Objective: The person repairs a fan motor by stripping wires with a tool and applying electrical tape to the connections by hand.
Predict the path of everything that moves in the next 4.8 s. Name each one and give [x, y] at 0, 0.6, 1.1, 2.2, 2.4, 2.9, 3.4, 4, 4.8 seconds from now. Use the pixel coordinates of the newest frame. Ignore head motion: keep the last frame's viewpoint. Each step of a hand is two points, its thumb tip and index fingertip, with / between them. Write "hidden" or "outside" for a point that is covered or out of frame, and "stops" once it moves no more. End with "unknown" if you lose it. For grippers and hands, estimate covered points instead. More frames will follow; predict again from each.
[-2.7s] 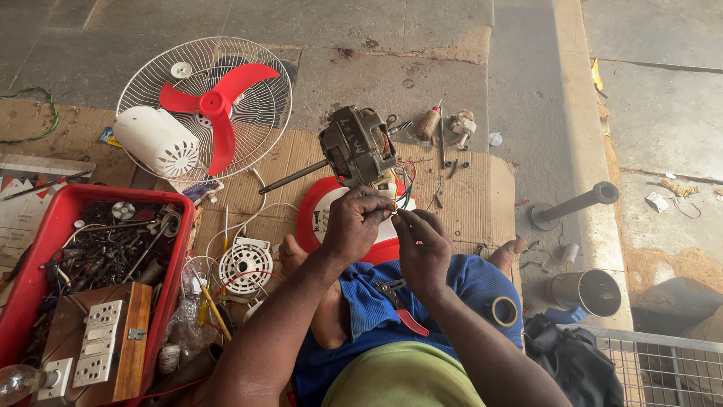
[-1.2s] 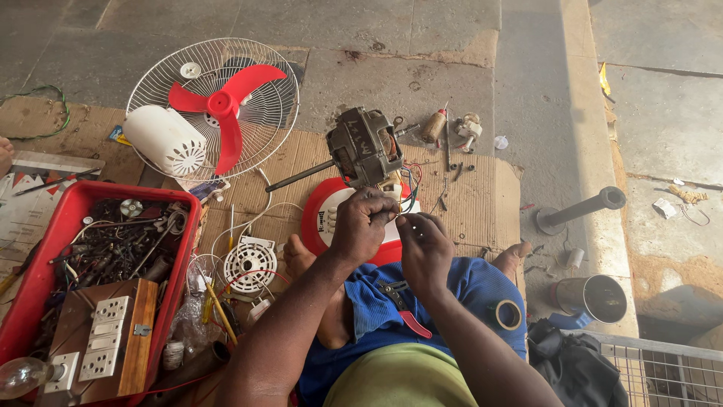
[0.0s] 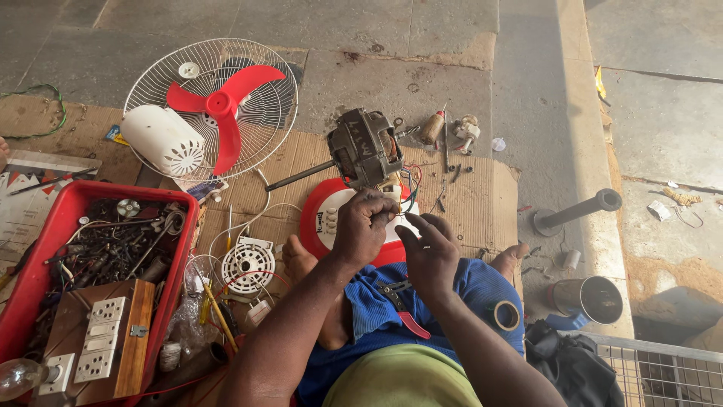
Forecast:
right hand: [401, 229]/[409, 215] [397, 233]/[412, 222] [404, 224]/[399, 218] [399, 228]/[404, 220] [403, 219]/[401, 223] [398, 228]/[403, 220] [408, 219]/[404, 223] [409, 226]/[409, 218] [392, 222]/[393, 212]

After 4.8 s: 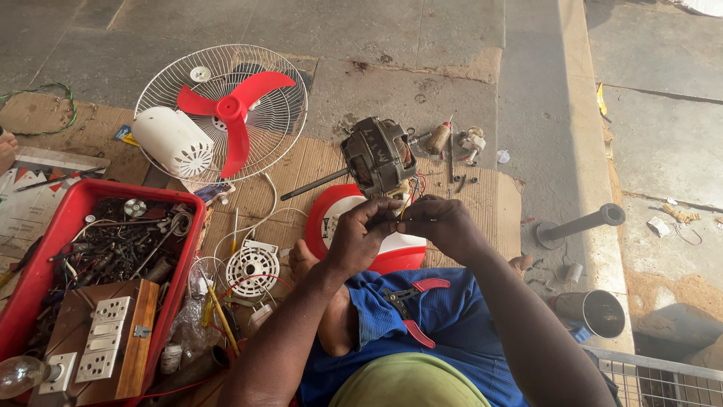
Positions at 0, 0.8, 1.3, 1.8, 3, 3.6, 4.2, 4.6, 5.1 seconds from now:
grey fan motor with shaft and wires: [378, 156] [371, 149] [372, 145] [369, 144] [378, 148] [375, 147] stops
green electrical tape roll: hidden hidden [516, 325] [467, 207] [439, 220] [398, 215] [404, 214] [399, 220] [395, 211]
left hand: [398, 224]/[401, 205] [395, 209]/[399, 198] [395, 214]/[398, 203] [400, 209]/[402, 202] [385, 215]/[389, 195] [383, 213]/[386, 192] [386, 213]/[390, 193] [383, 209]/[383, 211] [380, 208]/[383, 188]
right hand: [402, 229]/[403, 219] [437, 219]/[442, 203] [505, 339]/[513, 329] [466, 221]/[476, 208] [441, 237]/[450, 224] [398, 230]/[401, 215] [406, 231]/[402, 210] [406, 237]/[403, 218] [402, 225]/[399, 213]

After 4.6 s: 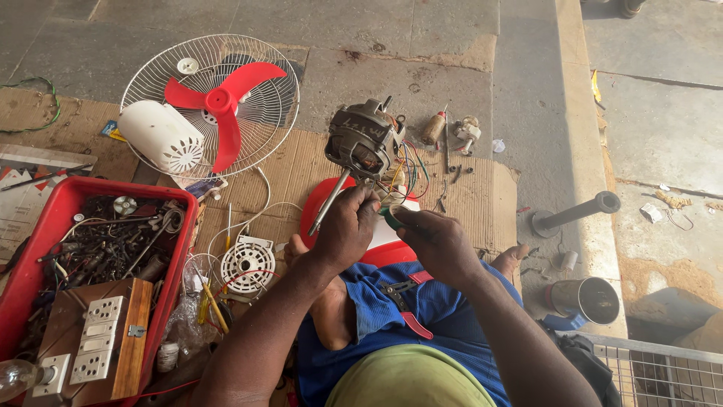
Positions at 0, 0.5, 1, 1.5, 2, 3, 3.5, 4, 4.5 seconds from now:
grey fan motor with shaft and wires: [364, 139] [363, 139] [362, 141] [360, 140] [351, 143] [367, 154] [371, 152] stops
green electrical tape roll: [393, 214] [389, 205] [390, 207] [387, 217] [372, 195] [404, 191] [389, 206] [395, 230] [395, 233]
left hand: [377, 203]/[378, 205] [375, 202]/[377, 182] [377, 204]/[380, 201] [376, 205]/[378, 201] [372, 217]/[375, 211] [368, 212]/[371, 222] [368, 201]/[373, 211] [380, 208]/[380, 221] [380, 227]/[388, 215]
right hand: [402, 231]/[398, 212] [397, 219]/[394, 207] [395, 220]/[393, 202] [395, 228]/[390, 206] [402, 170]/[397, 174] [405, 194]/[413, 173] [400, 235]/[406, 209] [389, 248]/[394, 239] [390, 251]/[394, 243]

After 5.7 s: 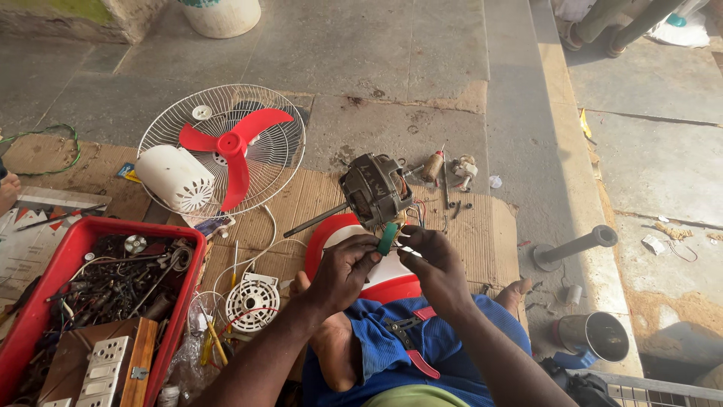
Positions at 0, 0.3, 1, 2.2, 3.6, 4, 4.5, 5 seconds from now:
green electrical tape roll: [389, 237] [392, 246] [401, 258] [396, 245] [377, 243] [374, 251] [375, 255] [384, 241]
left hand: [379, 255]/[383, 255] [379, 245]/[380, 252] [384, 250]/[385, 247] [383, 246]/[379, 252] [377, 266]/[381, 260] [371, 272]/[379, 261] [370, 272]/[378, 249] [369, 245]/[375, 249]
right hand: [406, 255]/[405, 240] [397, 270]/[395, 244] [402, 279]/[405, 263] [393, 268]/[394, 254] [405, 248]/[405, 236] [398, 271]/[394, 247] [390, 279]/[395, 242] [396, 269]/[396, 247]

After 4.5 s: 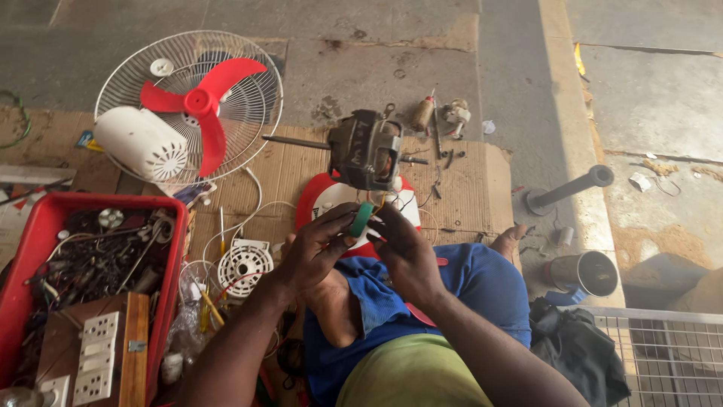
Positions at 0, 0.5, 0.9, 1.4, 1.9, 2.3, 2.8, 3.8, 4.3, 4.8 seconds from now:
green electrical tape roll: [360, 219] [369, 204] [377, 204] [385, 224] [384, 231] [371, 227] [367, 208] [388, 224] [392, 231] [380, 242]
left hand: [356, 237]/[363, 213] [354, 209]/[361, 212] [367, 208]/[367, 210] [367, 221]/[368, 214] [365, 218]/[367, 213] [356, 225]/[363, 215] [359, 225]/[363, 222] [370, 234]/[368, 213] [368, 231]/[373, 220] [354, 227]/[366, 222]
right hand: [378, 243]/[382, 204] [384, 232]/[382, 209] [378, 232]/[377, 215] [384, 242]/[386, 230] [386, 248]/[392, 238] [400, 220]/[386, 207] [417, 200]/[398, 198] [385, 249]/[386, 234] [389, 251]/[392, 237] [385, 262]/[385, 244]

